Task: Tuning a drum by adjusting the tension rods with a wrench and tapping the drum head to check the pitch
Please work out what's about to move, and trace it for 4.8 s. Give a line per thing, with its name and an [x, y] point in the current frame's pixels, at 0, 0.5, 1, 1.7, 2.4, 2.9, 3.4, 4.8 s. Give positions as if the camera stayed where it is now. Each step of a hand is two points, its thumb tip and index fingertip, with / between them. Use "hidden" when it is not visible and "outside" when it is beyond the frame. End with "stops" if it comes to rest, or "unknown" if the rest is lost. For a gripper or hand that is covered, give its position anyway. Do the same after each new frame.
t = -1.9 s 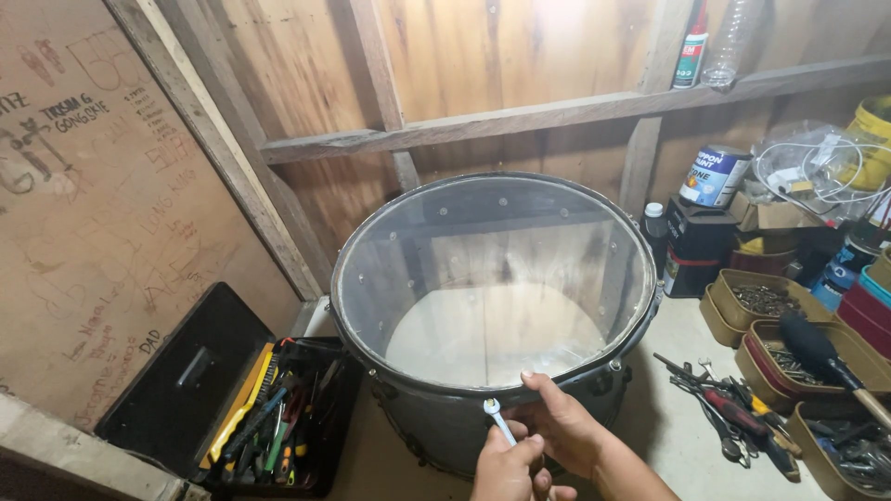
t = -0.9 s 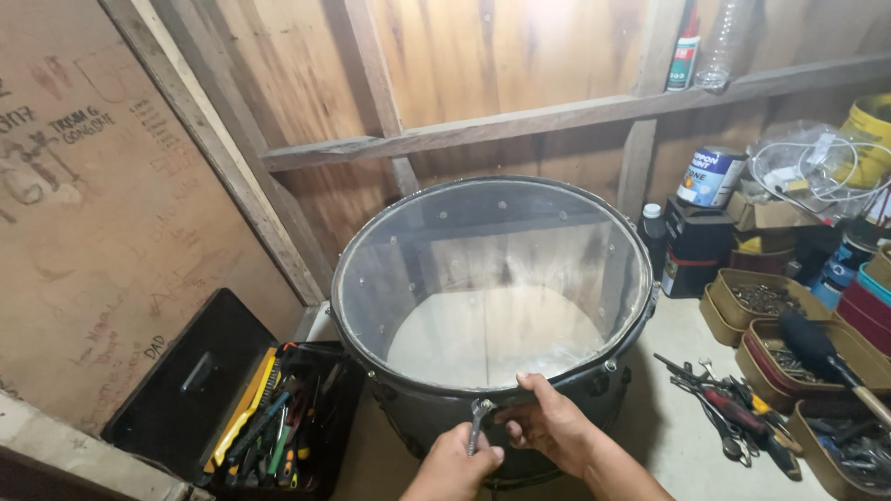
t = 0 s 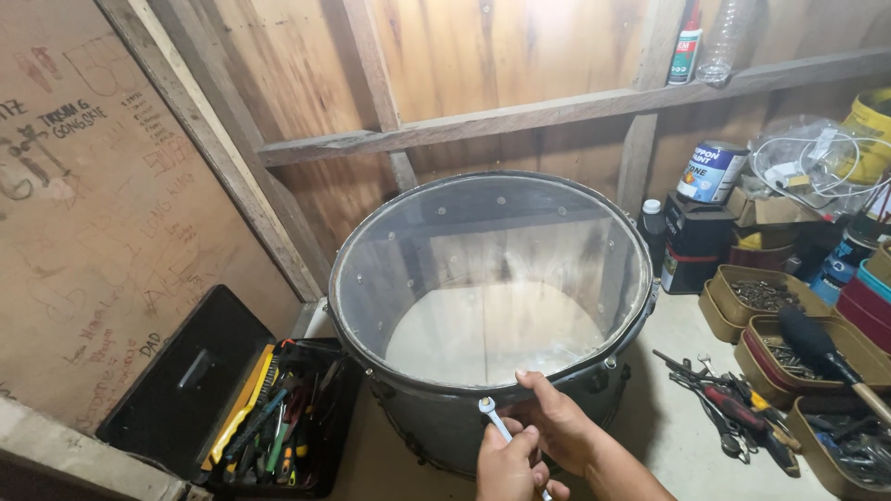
small silver wrench: [503, 430] [470, 426] [488, 434] [499, 436] [502, 434] [471, 419] [401, 420] [488, 426]
left hand: [533, 427]/[521, 430] [475, 465]/[471, 451] [515, 450]/[502, 448] [493, 415]/[515, 435] [507, 416]/[532, 433] [481, 453]/[476, 453] [420, 420]/[416, 412] [491, 432]/[505, 444]
right hand: [518, 374]/[503, 421] [518, 375]/[499, 407] [520, 375]/[495, 419] [519, 375]/[498, 421] [518, 374]/[494, 419] [520, 375]/[498, 410] [641, 338]/[622, 377] [540, 368]/[507, 411]

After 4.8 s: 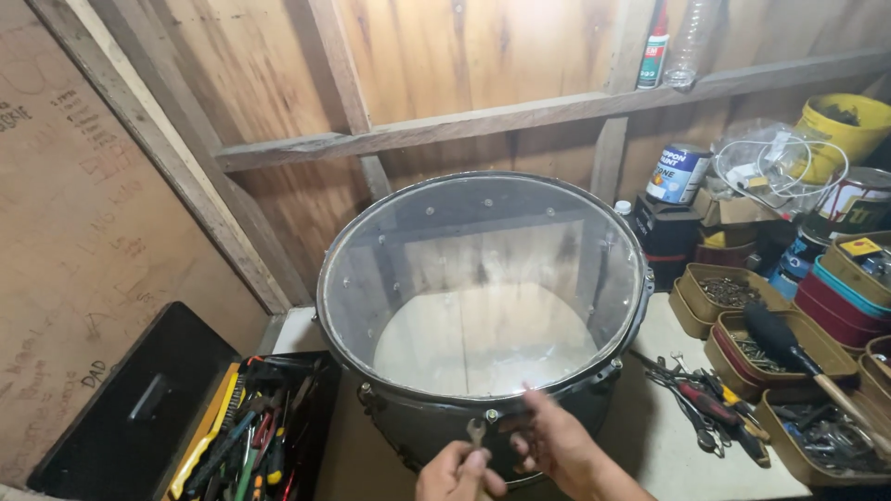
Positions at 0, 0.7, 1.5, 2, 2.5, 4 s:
small silver wrench: [477, 445] [481, 430] [496, 447] [504, 454] [478, 436] [473, 425]
left hand: [481, 452]/[495, 463] [485, 432]/[485, 451] [501, 441]/[516, 456] [501, 428]/[520, 450] [480, 439]/[491, 455] [473, 431]/[479, 448]

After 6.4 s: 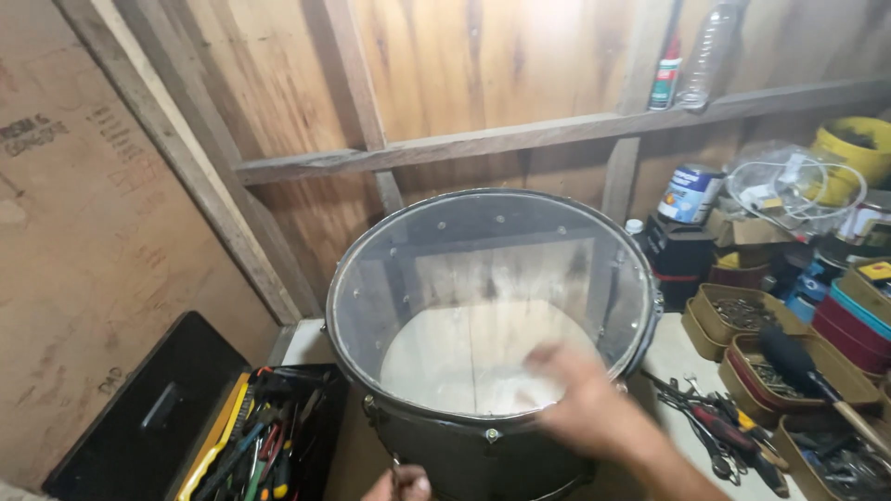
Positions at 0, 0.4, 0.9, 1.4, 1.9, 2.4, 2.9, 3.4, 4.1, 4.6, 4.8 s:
small silver wrench: hidden [418, 453] [357, 429] [464, 455] [510, 474] [494, 451] [521, 475] [490, 448] [491, 451] [503, 472] [508, 474]
black drum with clear head: [491, 330] [488, 331] [498, 335] [515, 330] stops
right hand: [527, 408]/[533, 364] [629, 330]/[649, 368] [576, 399]/[580, 438] [533, 397]/[511, 450] [542, 396]/[514, 458] [541, 398]/[509, 454] [543, 400]/[515, 457] [541, 399]/[506, 453] [541, 399]/[503, 458] [540, 401]/[510, 455] [540, 402]/[512, 457]

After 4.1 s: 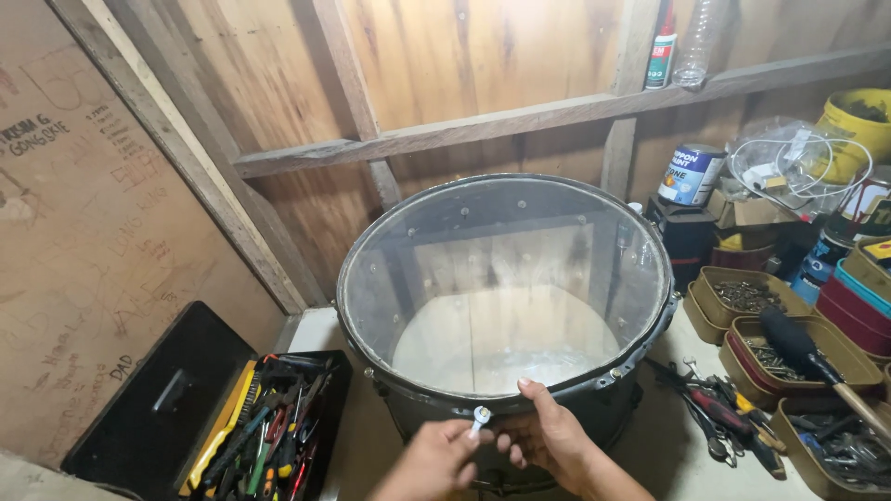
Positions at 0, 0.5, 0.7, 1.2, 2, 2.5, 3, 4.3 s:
small silver wrench: [475, 430] [488, 450] [493, 452] [471, 425] [467, 419] [421, 413] [383, 409] [547, 451]
left hand: [482, 433]/[495, 441] [490, 442]/[506, 448] [494, 431]/[508, 444] [472, 437]/[482, 452] [469, 423]/[477, 442] unknown
right hand: [524, 380]/[487, 437] [523, 382]/[494, 434] [523, 382]/[495, 436] [520, 380]/[486, 433] [522, 379]/[484, 433] [653, 351]/[634, 385] [613, 357]/[618, 399] [555, 378]/[531, 439]

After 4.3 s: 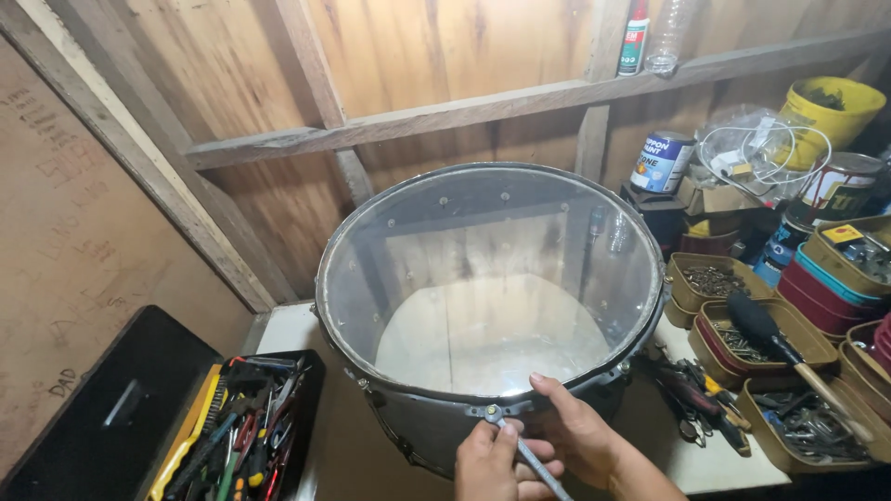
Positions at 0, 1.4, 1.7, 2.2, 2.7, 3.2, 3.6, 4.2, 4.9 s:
small silver wrench: [526, 451] [474, 419] [478, 436] [492, 452] [463, 431] [513, 451] [526, 447] [521, 447] [461, 437]
left hand: [508, 425]/[524, 430] [478, 426]/[467, 456] [480, 443]/[488, 461] [497, 433]/[510, 447] [460, 434]/[450, 458] [504, 432]/[515, 440] [506, 424]/[524, 429] [507, 422]/[522, 434] [462, 443]/[466, 456]
right hand: [533, 377]/[510, 440] [531, 378]/[488, 431] [536, 379]/[496, 428] [525, 378]/[509, 428] [522, 379]/[494, 429] [518, 382]/[504, 445] [519, 383]/[507, 435] [525, 385]/[521, 451] [529, 378]/[488, 432]

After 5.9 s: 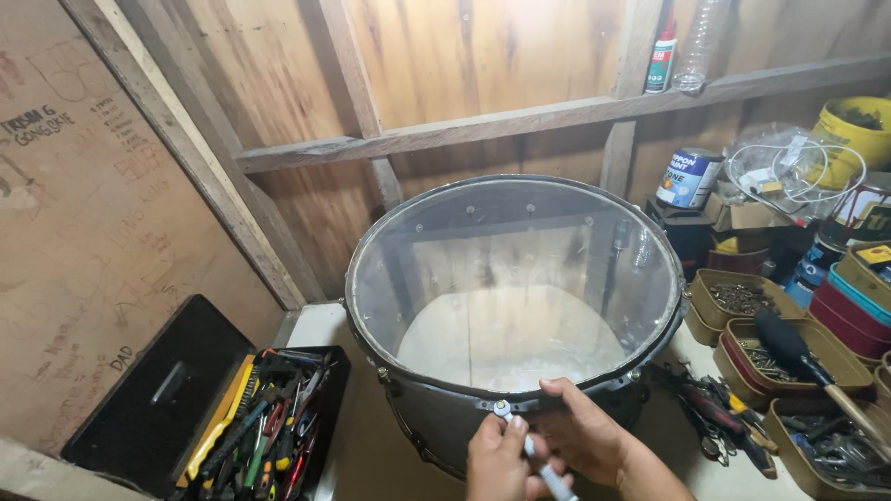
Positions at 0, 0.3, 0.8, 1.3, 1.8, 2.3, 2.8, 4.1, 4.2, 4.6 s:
small silver wrench: [532, 449] [486, 411] [456, 471] [388, 424] [399, 403] [346, 399] [360, 406] [333, 354] [347, 370] [471, 444]
black drum with clear head: [512, 313] [512, 315] [515, 313] [531, 306] [540, 305] [521, 314] [524, 315] [489, 317] stops
left hand: [516, 416]/[519, 432] [488, 418]/[459, 438] [464, 453]/[435, 475] [419, 405]/[429, 444] [434, 393]/[429, 424] [369, 385]/[377, 410] [389, 388]/[386, 403] [357, 348]/[354, 346] [364, 368]/[361, 385] [465, 450]/[480, 457]
right hand: [542, 382]/[520, 437] [548, 380]/[502, 430] [545, 405]/[509, 435] [584, 406]/[585, 404] [565, 410]/[585, 394] [539, 454]/[550, 436] [529, 442]/[540, 453] [539, 412]/[552, 388] [532, 437]/[546, 426] [512, 389]/[496, 434]

